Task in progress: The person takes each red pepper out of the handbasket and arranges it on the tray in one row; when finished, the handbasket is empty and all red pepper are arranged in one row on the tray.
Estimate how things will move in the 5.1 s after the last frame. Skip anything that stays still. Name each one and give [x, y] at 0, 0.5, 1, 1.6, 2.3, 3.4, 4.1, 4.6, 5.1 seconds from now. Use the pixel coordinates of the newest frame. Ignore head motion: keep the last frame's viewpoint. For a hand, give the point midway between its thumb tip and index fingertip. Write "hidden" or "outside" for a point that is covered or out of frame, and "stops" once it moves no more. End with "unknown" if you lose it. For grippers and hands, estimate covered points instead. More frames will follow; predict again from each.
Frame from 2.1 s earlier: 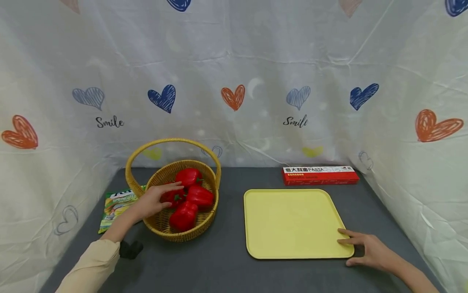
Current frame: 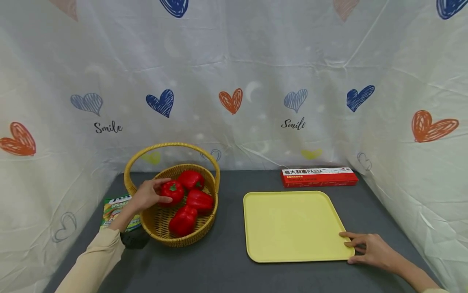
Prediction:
red bell pepper: [171, 192] [172, 191] [183, 192] [226, 195] [280, 204] [317, 192] [323, 190] stops
left hand: [170, 190] [169, 186] [178, 188] [222, 191] [278, 200] [317, 187] [322, 186] [324, 187] [313, 183]

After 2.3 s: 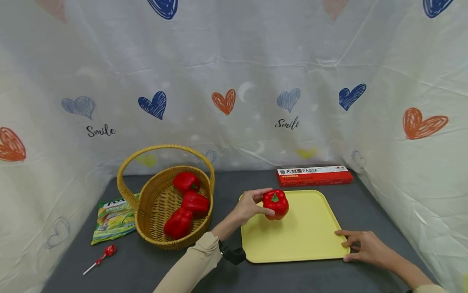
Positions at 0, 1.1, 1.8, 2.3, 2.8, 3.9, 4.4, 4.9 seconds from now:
red bell pepper: [275, 204] [312, 191] [318, 189] stops
left hand: [273, 200] [311, 186] [317, 185] [319, 186] [308, 182] [203, 188] [189, 182] [187, 183]

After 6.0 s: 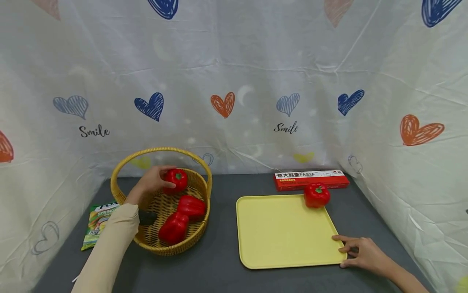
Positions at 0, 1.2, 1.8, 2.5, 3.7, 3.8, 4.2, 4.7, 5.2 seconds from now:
red bell pepper: [175, 181] [178, 186] [209, 197] [278, 198] [294, 194] stops
left hand: [174, 176] [169, 182] [202, 193] [274, 193] [291, 189] [292, 189] [292, 188] [289, 186] [270, 193]

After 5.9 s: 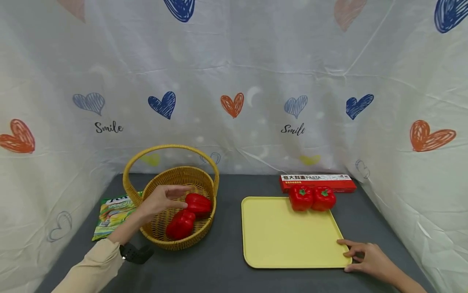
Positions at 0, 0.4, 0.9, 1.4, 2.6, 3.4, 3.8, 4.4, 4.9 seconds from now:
red bell pepper: [198, 204] [198, 204] [201, 202] [200, 201] [195, 189] [216, 198] [251, 201] [267, 198] [277, 197]
left hand: [188, 197] [188, 200] [188, 193] [194, 194] [192, 182] [212, 191] [249, 195] [267, 192] [276, 191]

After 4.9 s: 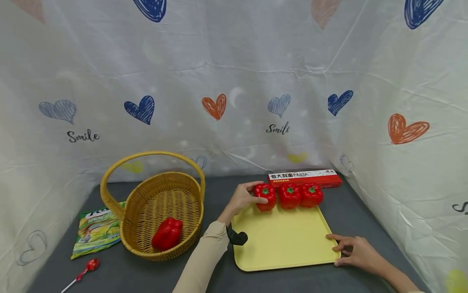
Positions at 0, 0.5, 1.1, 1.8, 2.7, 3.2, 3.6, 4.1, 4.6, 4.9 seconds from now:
red bell pepper: [167, 234] [167, 234] [167, 234] [167, 234] [167, 234] [170, 220] [172, 217] [175, 217] [171, 211] [167, 209]
left hand: [264, 191] [268, 191] [268, 192] [265, 190] [174, 225] [175, 218] [179, 213] [178, 217] [174, 210] [169, 207]

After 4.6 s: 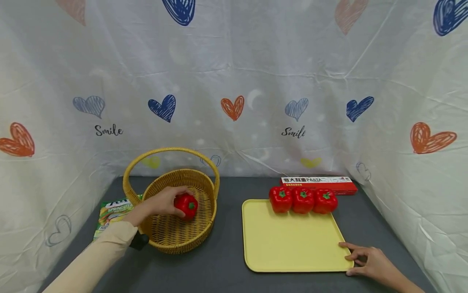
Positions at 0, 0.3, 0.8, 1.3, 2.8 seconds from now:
red bell pepper: [186, 207] [182, 204] [186, 199] [192, 199] [254, 202]
left hand: [188, 206] [184, 203] [184, 193] [187, 193] [253, 197]

